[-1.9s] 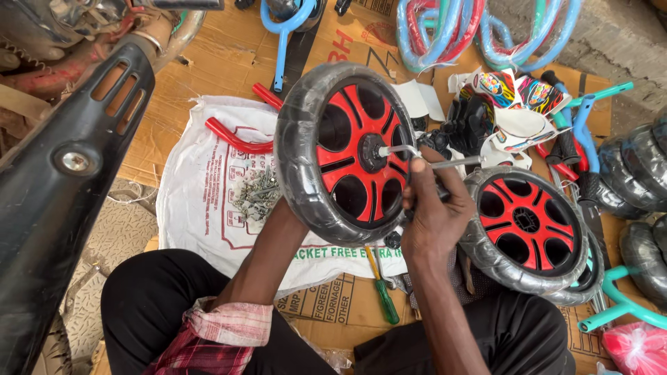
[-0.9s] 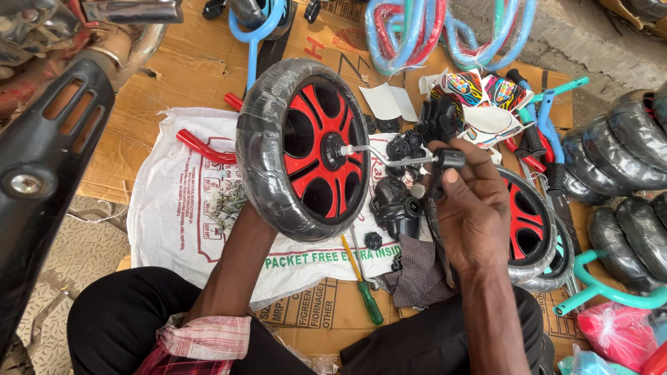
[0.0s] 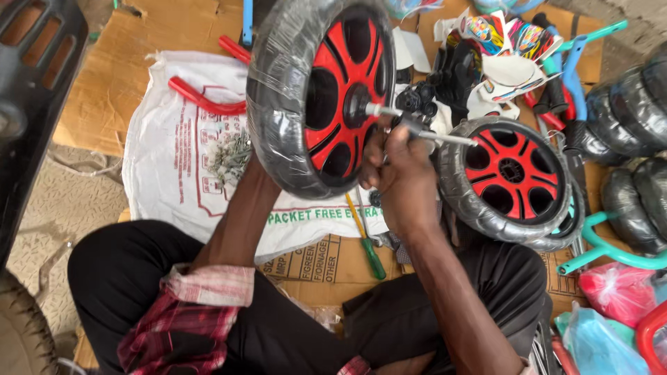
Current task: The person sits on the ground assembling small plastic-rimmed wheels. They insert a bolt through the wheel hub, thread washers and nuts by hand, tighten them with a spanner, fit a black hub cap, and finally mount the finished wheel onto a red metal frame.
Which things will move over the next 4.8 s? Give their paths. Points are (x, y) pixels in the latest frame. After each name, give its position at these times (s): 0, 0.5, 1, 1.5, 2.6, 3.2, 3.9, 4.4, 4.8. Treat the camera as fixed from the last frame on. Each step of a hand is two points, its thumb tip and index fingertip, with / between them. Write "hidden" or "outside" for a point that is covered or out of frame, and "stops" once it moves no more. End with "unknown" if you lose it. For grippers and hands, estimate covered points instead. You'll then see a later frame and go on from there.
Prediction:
black and red wheel with metal crank axle: (323, 96) (327, 87) (324, 113) (344, 118) (294, 108) (297, 107) (292, 101) (331, 126) (294, 104)
black plastic T-shaped bushing: (406, 127) (410, 141) (381, 144) (400, 149) (346, 114) (365, 134) (393, 142) (406, 175) (404, 160)
left hand: (284, 90)/(303, 94) (275, 59)/(296, 65) (289, 84)/(314, 91) (288, 100)/(317, 103) (276, 92)/(325, 97) (255, 81)/(303, 79) (233, 62)/(287, 52) (271, 79)/(315, 80) (215, 89)/(259, 80)
right hand: (405, 128)/(379, 128) (393, 146)/(388, 131) (360, 144)/(373, 135) (413, 129)/(392, 125) (353, 143)/(394, 112) (377, 124)/(363, 132) (377, 174)/(419, 135) (410, 186)/(386, 176) (431, 157)/(380, 173)

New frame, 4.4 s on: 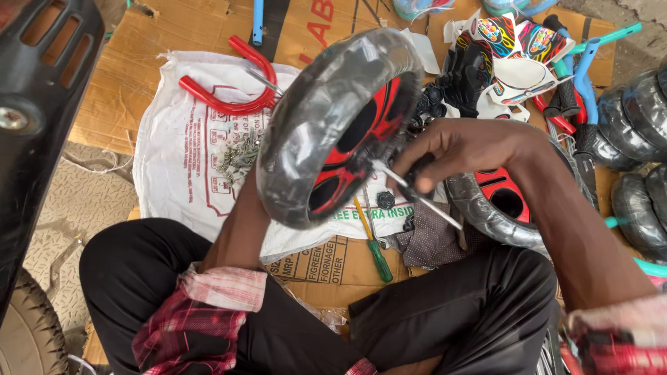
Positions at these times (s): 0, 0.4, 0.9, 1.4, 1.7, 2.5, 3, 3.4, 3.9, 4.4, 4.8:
black and red wheel with metal crank axle: (340, 127) (303, 104) (295, 104) (227, 70) (237, 73) (271, 94) (286, 99) (285, 105) (286, 103) (286, 100) (283, 97)
black plastic T-shaped bushing: (415, 177) (414, 162) (410, 135) (421, 145) (424, 134) (432, 97) (398, 114) (417, 94) (444, 65) (401, 93) (384, 109)
left hand: (281, 79)/(325, 81) (225, 88)/(268, 80) (237, 89)/(276, 81) (215, 51)/(259, 41) (221, 45)/(262, 37) (247, 54)/(284, 51) (266, 64)/(299, 62) (293, 75)/(323, 76) (276, 86)/(304, 86) (280, 74)/(307, 73) (261, 73)/(290, 71)
right hand: (419, 188)/(394, 178) (441, 160)/(389, 175) (377, 138)/(392, 117) (401, 145)/(404, 143) (334, 176)/(329, 170) (433, 43)/(427, 33) (401, 70)/(393, 67) (328, 84)/(331, 87) (448, 70)/(453, 37) (403, 105)/(407, 81) (385, 111)/(374, 81)

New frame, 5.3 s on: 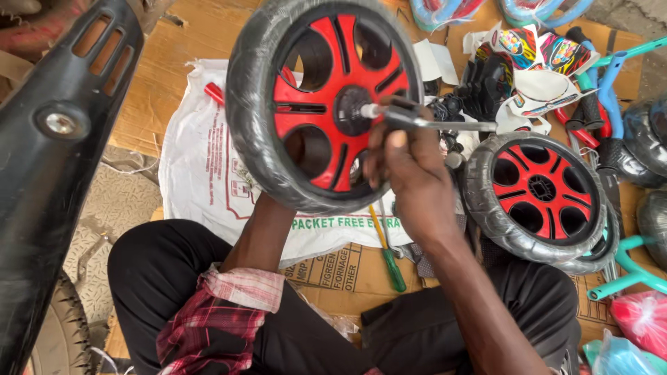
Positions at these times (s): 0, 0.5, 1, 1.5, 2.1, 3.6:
black and red wheel with metal crank axle: (325, 102) (324, 105) (343, 111) (337, 121) (371, 135) (580, 41)
black plastic T-shaped bushing: (402, 115) (409, 159) (413, 146) (394, 138) (410, 166) hidden
red U-shaped metal frame: (216, 94) (216, 94) (216, 94) (216, 94) (216, 94) (378, 107)
left hand: (311, 90)/(334, 90) (296, 81)/(318, 79) (306, 60)/(347, 62) (296, 76)/(330, 78) (314, 79)/(344, 100) (333, 70)/(333, 30)
right hand: (396, 133)/(388, 106) (427, 133)/(387, 159) (416, 141)/(400, 144) (389, 140)/(398, 120) (403, 174)/(419, 150) (618, 121)/(623, 111)

